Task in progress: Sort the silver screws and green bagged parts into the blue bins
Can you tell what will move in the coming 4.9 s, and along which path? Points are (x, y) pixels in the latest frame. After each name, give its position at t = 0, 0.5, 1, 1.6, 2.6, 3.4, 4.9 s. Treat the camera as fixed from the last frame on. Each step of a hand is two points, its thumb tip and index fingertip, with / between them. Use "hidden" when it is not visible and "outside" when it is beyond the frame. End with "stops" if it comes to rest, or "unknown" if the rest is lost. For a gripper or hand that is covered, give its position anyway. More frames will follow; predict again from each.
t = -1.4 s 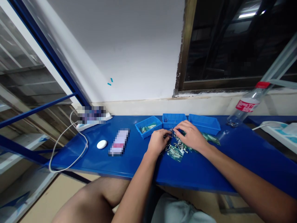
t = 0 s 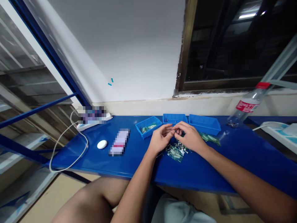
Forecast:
left hand: (175, 133)/(174, 127) (172, 133)/(171, 129) (171, 133)/(170, 124) (172, 134)/(171, 130) (172, 132)/(173, 131) (173, 134)/(173, 132) (170, 137)/(174, 137)
right hand: (176, 133)/(172, 132) (175, 132)/(171, 132) (176, 133)/(171, 131) (175, 131)/(173, 131) (175, 133)/(173, 132) (193, 122)/(191, 122) (178, 129)/(178, 132)

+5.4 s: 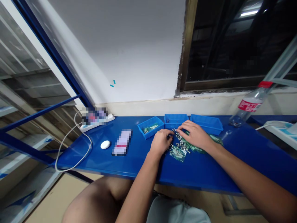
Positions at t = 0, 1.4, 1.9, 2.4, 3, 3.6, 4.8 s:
small silver screw: hidden (175, 130) (174, 130) (174, 131) (177, 130) (188, 125) hidden
left hand: (171, 138)/(175, 134) (174, 131)/(174, 129) (175, 132)/(174, 127) (173, 134)/(172, 123) (174, 132)/(172, 121) (173, 130)/(173, 126) (172, 133)/(174, 132)
right hand: (178, 131)/(178, 133) (178, 133)/(177, 131) (177, 132)/(175, 131) (175, 132)/(175, 133) (178, 131)/(178, 133) (180, 125)/(180, 127) (178, 133)/(175, 133)

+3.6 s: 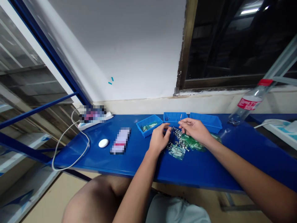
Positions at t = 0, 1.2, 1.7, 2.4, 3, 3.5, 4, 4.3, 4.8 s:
left hand: (171, 129)/(172, 125) (171, 131)/(172, 130) (171, 132)/(173, 129) (172, 129)/(176, 130) (174, 129)/(177, 129) (171, 131)/(174, 128) (172, 129)/(174, 129) (172, 131)/(175, 129) (171, 132)/(172, 128)
right hand: (179, 123)/(179, 126) (176, 132)/(174, 132) (178, 130)/(176, 130) (175, 131)/(173, 130) (177, 131)/(173, 129) (175, 131)/(173, 129) (177, 131)/(173, 129) (176, 132)/(173, 132) (175, 132)/(173, 129)

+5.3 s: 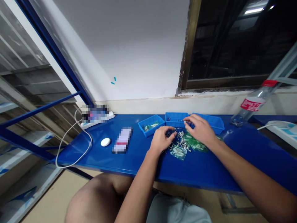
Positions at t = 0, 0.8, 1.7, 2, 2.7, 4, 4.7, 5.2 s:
right hand: (187, 123)/(184, 122) (183, 125)/(185, 124) (178, 134)/(177, 135) (179, 132)/(177, 133) (177, 134)/(175, 135) (177, 132)/(174, 131) stops

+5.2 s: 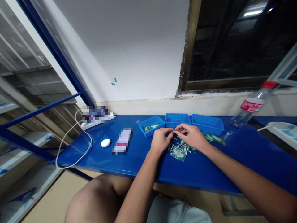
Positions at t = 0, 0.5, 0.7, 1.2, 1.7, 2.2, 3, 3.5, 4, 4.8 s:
small green plastic parts bag: hidden hidden hidden hidden (198, 131) (180, 127) (179, 126) (172, 127) stops
left hand: (173, 133)/(175, 130) (175, 133)/(176, 130) (175, 132)/(176, 131) (174, 131)/(176, 131) (174, 132)/(176, 132) (179, 132)/(172, 121) (178, 131)/(176, 129) (172, 130)/(173, 125) (174, 130)/(170, 124) (175, 129)/(175, 130)
right hand: (176, 132)/(176, 131) (192, 123)/(189, 120) (196, 122)/(196, 122) (195, 121)/(194, 121) (199, 132)/(195, 130) (183, 124)/(182, 120) (178, 128)/(179, 126) (177, 130)/(175, 125) (176, 130)/(176, 127) (178, 128)/(177, 123)

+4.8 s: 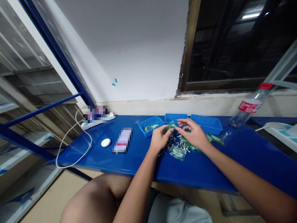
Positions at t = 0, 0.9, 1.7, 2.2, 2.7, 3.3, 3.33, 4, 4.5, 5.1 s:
small green plastic parts bag: (171, 127) (170, 128) (154, 124) (156, 125) (156, 125) (150, 128) stops
left hand: (174, 129)/(174, 130) (174, 130)/(174, 127) (154, 126)/(155, 120) (156, 125)/(157, 127) (158, 125)/(155, 128) (167, 129)/(170, 126) (169, 130)/(172, 128) (172, 130)/(176, 128) (172, 129)/(168, 128) (175, 136)/(171, 132)
right hand: (177, 128)/(176, 123) (178, 127)/(177, 124) (176, 132)/(173, 131) (173, 140)/(170, 140) (174, 139)/(172, 140) (175, 137)/(173, 139) (176, 136)/(173, 138) (176, 131)/(173, 130) (176, 129)/(174, 127) (177, 133)/(177, 133)

